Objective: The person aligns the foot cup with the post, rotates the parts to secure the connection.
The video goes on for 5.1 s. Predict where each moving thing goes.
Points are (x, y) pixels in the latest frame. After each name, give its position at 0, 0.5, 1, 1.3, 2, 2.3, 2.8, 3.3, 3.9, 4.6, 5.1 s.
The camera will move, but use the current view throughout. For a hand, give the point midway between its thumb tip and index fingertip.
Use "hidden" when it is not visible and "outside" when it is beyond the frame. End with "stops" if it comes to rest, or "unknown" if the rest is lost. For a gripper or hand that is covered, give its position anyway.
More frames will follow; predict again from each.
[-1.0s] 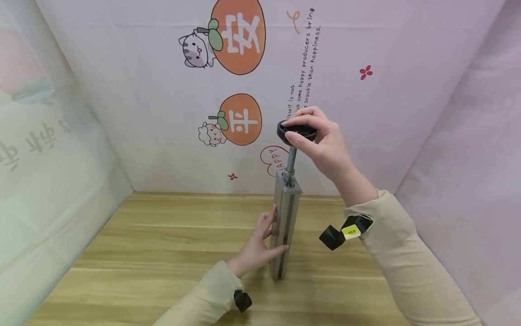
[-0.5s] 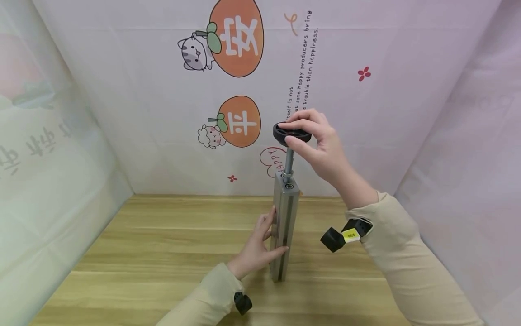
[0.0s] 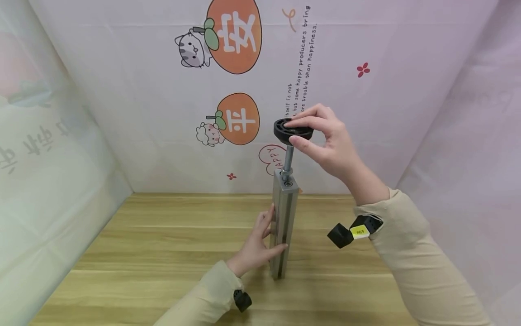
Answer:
right hand: (295, 132) (287, 134) (283, 132) (285, 131) (306, 117) (300, 116) (304, 116) (305, 121) (299, 126) (296, 132) (298, 133)

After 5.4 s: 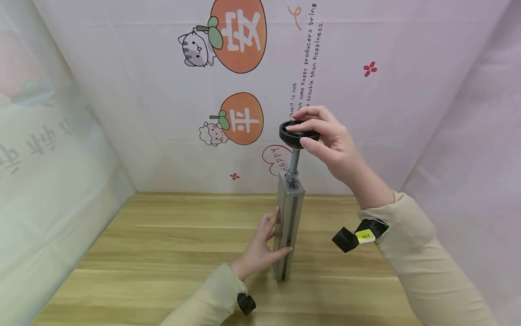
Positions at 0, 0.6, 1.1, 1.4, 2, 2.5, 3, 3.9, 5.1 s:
right hand: (302, 137) (293, 136) (289, 134) (301, 127) (311, 121) (307, 124) (308, 125) (303, 128) (307, 125)

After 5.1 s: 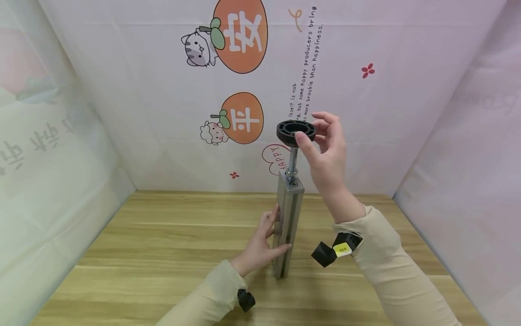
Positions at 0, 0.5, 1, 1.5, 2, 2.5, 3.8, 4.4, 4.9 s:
right hand: (307, 124) (310, 117) (311, 118) (312, 123) (308, 130) (305, 136) (292, 132) (320, 120) (307, 113)

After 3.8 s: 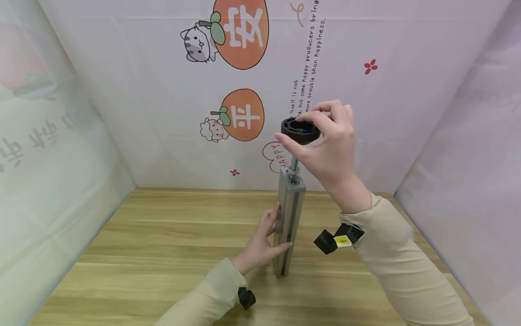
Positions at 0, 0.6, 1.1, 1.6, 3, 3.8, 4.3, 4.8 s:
right hand: (293, 129) (322, 117) (310, 110) (308, 112) (312, 125) (305, 131) (312, 128) (316, 115)

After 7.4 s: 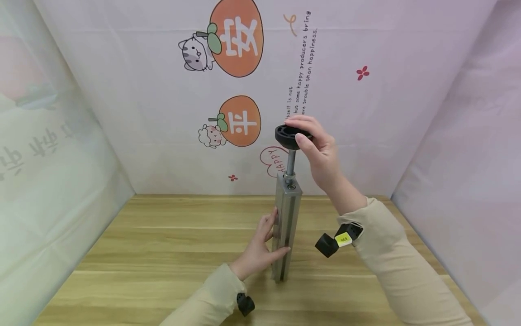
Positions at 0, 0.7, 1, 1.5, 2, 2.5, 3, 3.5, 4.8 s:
right hand: (297, 132) (292, 135) (294, 137) (290, 137) (286, 136) (285, 134) (306, 123) (302, 126) (304, 129)

